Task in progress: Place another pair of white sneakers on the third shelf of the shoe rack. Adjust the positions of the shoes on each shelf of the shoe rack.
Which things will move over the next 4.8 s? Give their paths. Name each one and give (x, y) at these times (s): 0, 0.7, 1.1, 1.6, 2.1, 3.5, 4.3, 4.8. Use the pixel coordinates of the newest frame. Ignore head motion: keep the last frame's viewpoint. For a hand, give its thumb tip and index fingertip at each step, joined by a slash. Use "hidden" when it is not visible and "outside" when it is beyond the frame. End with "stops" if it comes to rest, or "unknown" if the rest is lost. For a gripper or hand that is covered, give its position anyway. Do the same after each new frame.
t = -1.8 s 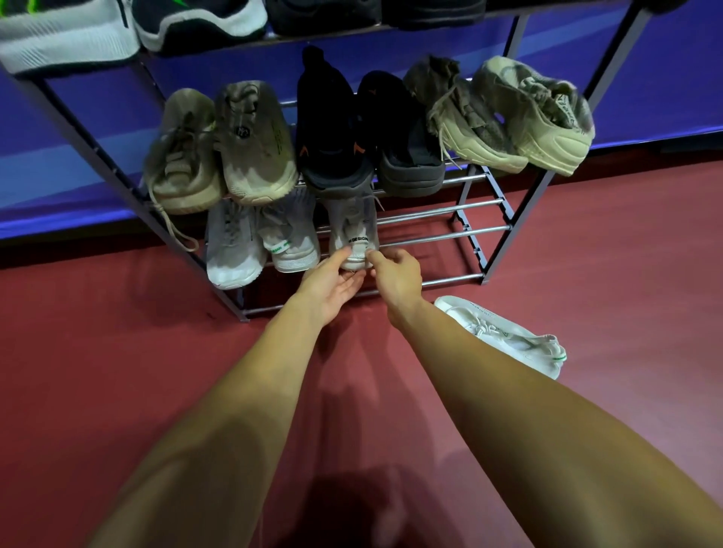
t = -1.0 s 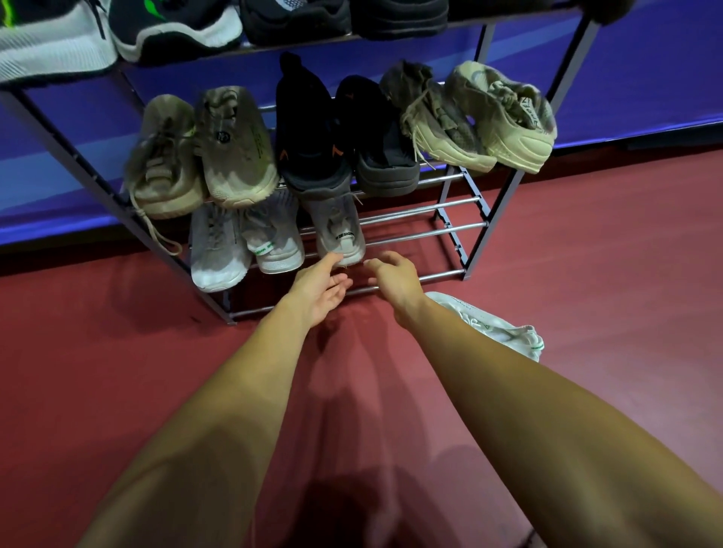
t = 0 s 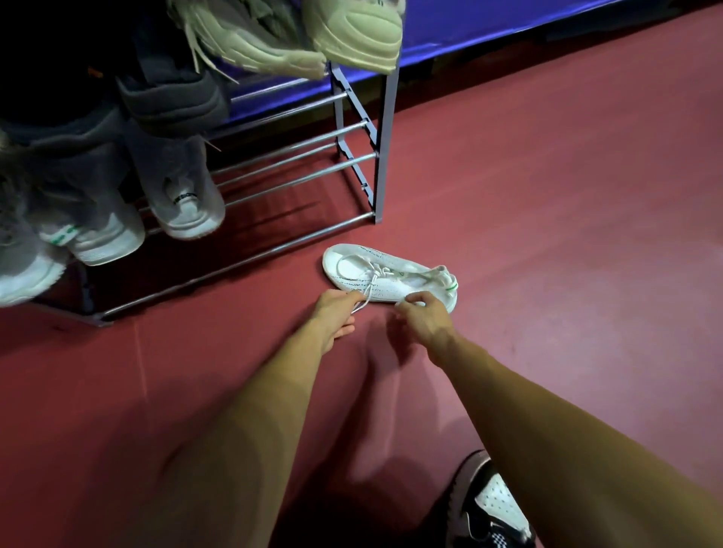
white sneaker: (390, 278) (387, 276) (349, 276) (262, 285) (150, 273) (198, 184) (224, 176) (188, 187)
left hand: (364, 293)/(359, 295) (348, 284)/(344, 290) (301, 278)/(296, 285) (211, 310)/(218, 307) (183, 333)/(175, 307) (250, 227)/(240, 218) (209, 218)/(230, 227) (170, 236)/(172, 237)
right hand: (393, 310)/(400, 304) (400, 294)/(399, 301) (379, 282)/(383, 292) (325, 267)/(331, 270) (221, 244)/(249, 204) (252, 211)/(255, 212) (267, 197)/(281, 209) (195, 192)/(239, 202)

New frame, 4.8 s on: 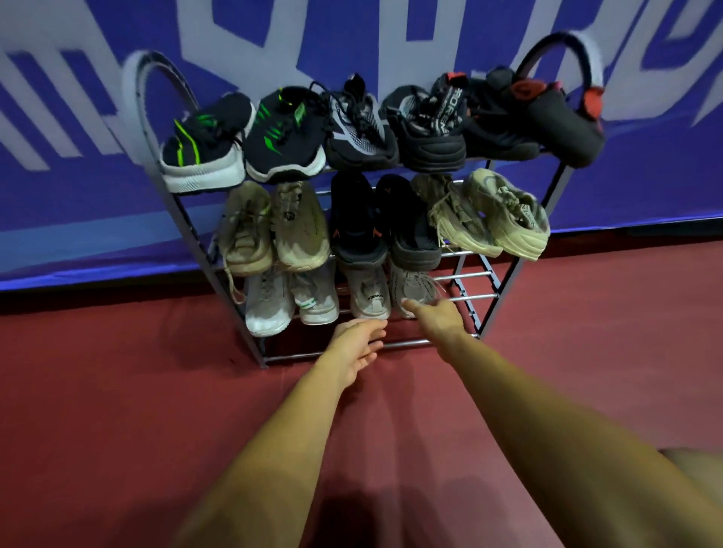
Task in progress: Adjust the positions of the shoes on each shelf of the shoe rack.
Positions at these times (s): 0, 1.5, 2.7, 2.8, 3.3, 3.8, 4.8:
black sneaker with green stripes: (207, 145) (207, 145) (206, 138) (209, 138) (191, 106) (294, 128) (233, 130)
left hand: (387, 320)/(385, 320) (318, 132)/(308, 127) (219, 143)/(233, 168) (219, 147)/(231, 170) (174, 154)/(194, 161) (133, 102)/(211, 145) (227, 128)/(225, 134)
right hand: (400, 298)/(412, 308) (353, 169)/(375, 175) (286, 156)/(284, 179) (285, 156)/(281, 178) (287, 124)/(286, 156) (382, 113)/(377, 132) (267, 155)/(280, 168)

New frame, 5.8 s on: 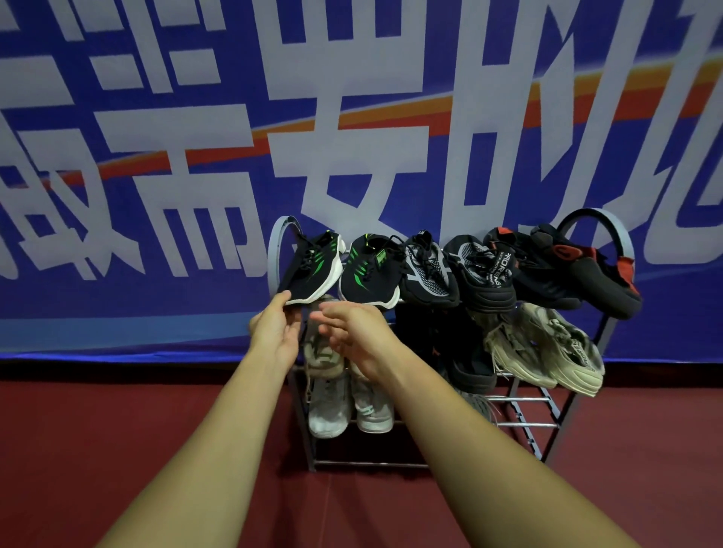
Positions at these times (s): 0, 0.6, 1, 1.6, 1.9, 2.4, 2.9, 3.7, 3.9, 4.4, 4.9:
black and grey mesh sneaker: (480, 272) (480, 272) (480, 272) (480, 272) (487, 272) (488, 258) (473, 259) (480, 277) (493, 274) (513, 269) (515, 262)
left hand: (294, 296)/(292, 294) (312, 284)/(313, 294) (358, 282)/(362, 296) (457, 308)/(459, 309) (446, 304)/(449, 308) (457, 293)/(456, 296) (406, 258)/(407, 280) (435, 302)/(440, 301) (458, 300)/(467, 298) (481, 309)/(483, 310) (493, 290)/(492, 295)
right hand: (324, 312)/(316, 308) (388, 303)/(379, 309) (446, 299)/(436, 317) (486, 279)/(476, 297) (487, 280)/(486, 295) (496, 279)/(488, 287) (548, 273)/(529, 293) (531, 266)/(530, 260) (500, 278)/(499, 280) (510, 285)/(508, 283) (503, 294)/(512, 298)

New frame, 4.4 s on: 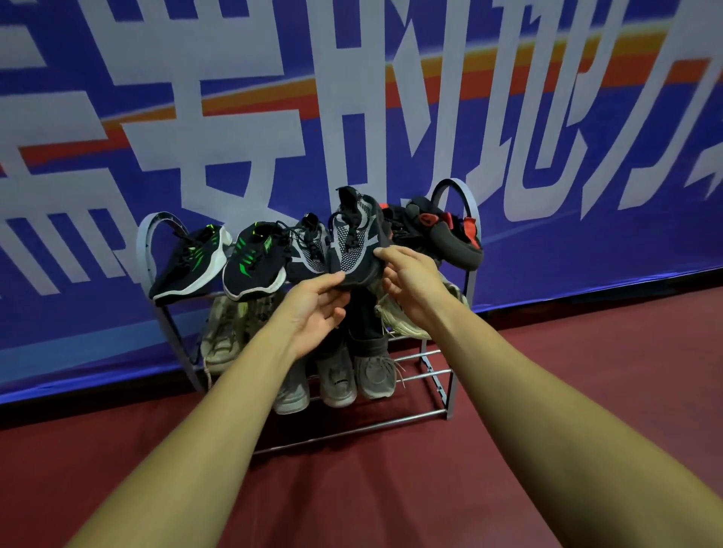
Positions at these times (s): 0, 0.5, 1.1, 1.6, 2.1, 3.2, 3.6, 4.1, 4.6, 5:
black and grey mesh sneaker: (357, 238) (360, 232) (354, 231) (369, 222) stops
black sneaker with red accents: (445, 234) (445, 234) (445, 234) (445, 234) (446, 230) (401, 228) (399, 245) (400, 233) (435, 221) (444, 217)
left hand: (348, 279)/(350, 280) (362, 260)/(362, 265) (360, 255)/(372, 269) (390, 259)/(394, 268) (449, 247)/(444, 249) (339, 204)/(374, 230) (342, 243)/(360, 254) (366, 257)/(374, 257) (450, 237)/(452, 246) (386, 236)/(398, 262)
right hand: (373, 254)/(373, 252) (371, 263)/(379, 265) (373, 253)/(370, 261) (441, 249)/(429, 270) (467, 244)/(461, 265) (488, 237)/(481, 251) (490, 224)/(489, 234) (443, 230)/(435, 244) (447, 239)/(448, 246) (462, 240)/(461, 241)

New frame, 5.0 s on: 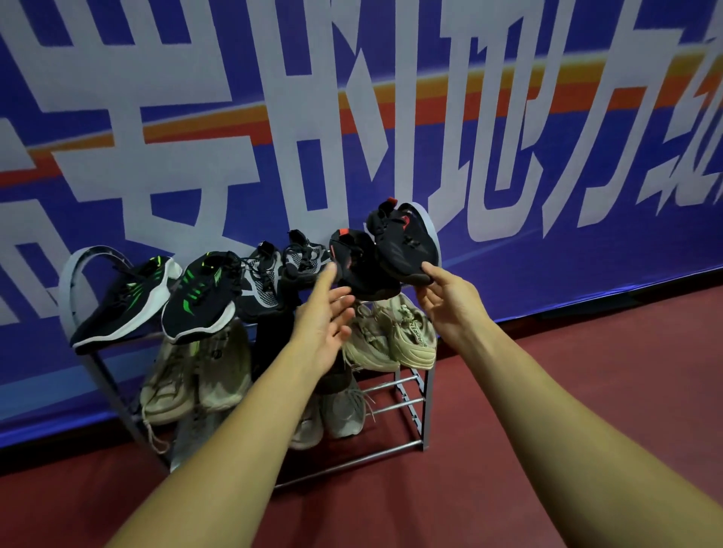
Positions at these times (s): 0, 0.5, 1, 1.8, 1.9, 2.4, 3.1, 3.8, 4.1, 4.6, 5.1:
beige sneaker with lime marks: (168, 383) (168, 383) (168, 383) (168, 383) (168, 383) (168, 383) (147, 378) (221, 384) (221, 363) (180, 375) (164, 379)
left hand: (338, 266)/(354, 292) (321, 273)/(328, 281) (307, 291)/(322, 307) (210, 388)/(204, 401) (197, 392)/(189, 407) (162, 406)/(162, 427) (140, 408)/(154, 401) (147, 406)/(159, 412) (167, 372)/(182, 391) (187, 388)/(185, 385) (156, 397)/(154, 402)
right hand: (419, 268)/(418, 269) (420, 266)/(414, 277) (382, 280)/(381, 308) (215, 374)/(240, 385) (200, 385)/(229, 396) (153, 421)/(169, 441) (163, 415)/(165, 427) (290, 350)/(288, 361) (279, 354)/(273, 358) (210, 382)/(209, 397) (181, 411)/(183, 406)

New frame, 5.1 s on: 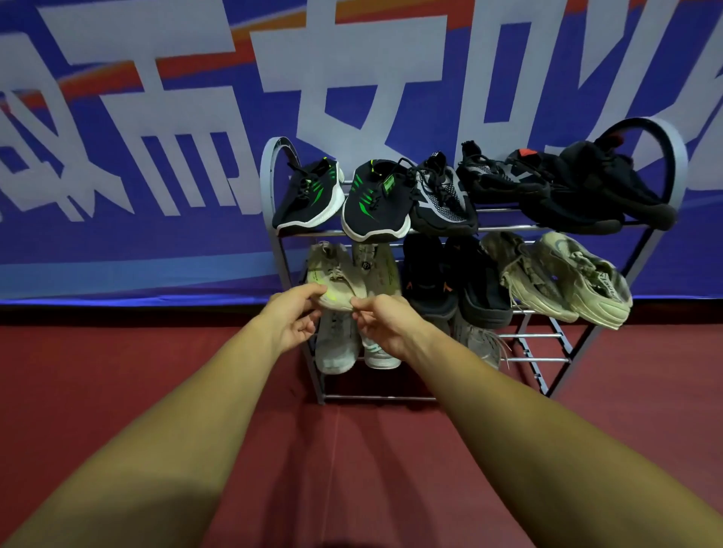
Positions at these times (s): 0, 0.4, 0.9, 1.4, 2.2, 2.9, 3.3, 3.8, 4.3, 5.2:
black sneaker with orange marks: (478, 281) (478, 281) (478, 281) (478, 281) (478, 281) (509, 270) (509, 292) (537, 278) (503, 284) (479, 292)
left hand: (327, 291)/(323, 295) (323, 301)/(322, 301) (318, 306)/(316, 307) (330, 310)/(322, 315) (473, 303)/(465, 307) (454, 302)/(449, 307) (437, 287)/(431, 297) (419, 292)/(411, 303) (395, 268)/(382, 280) (413, 287)/(415, 301)
right hand: (349, 308)/(350, 305) (336, 302)/(345, 299) (341, 293)/(343, 304) (369, 288)/(372, 298) (489, 299)/(498, 321) (493, 284)/(484, 295) (502, 305)/(492, 317) (536, 283)/(543, 296) (540, 292)/(565, 307) (536, 273)/(539, 271)

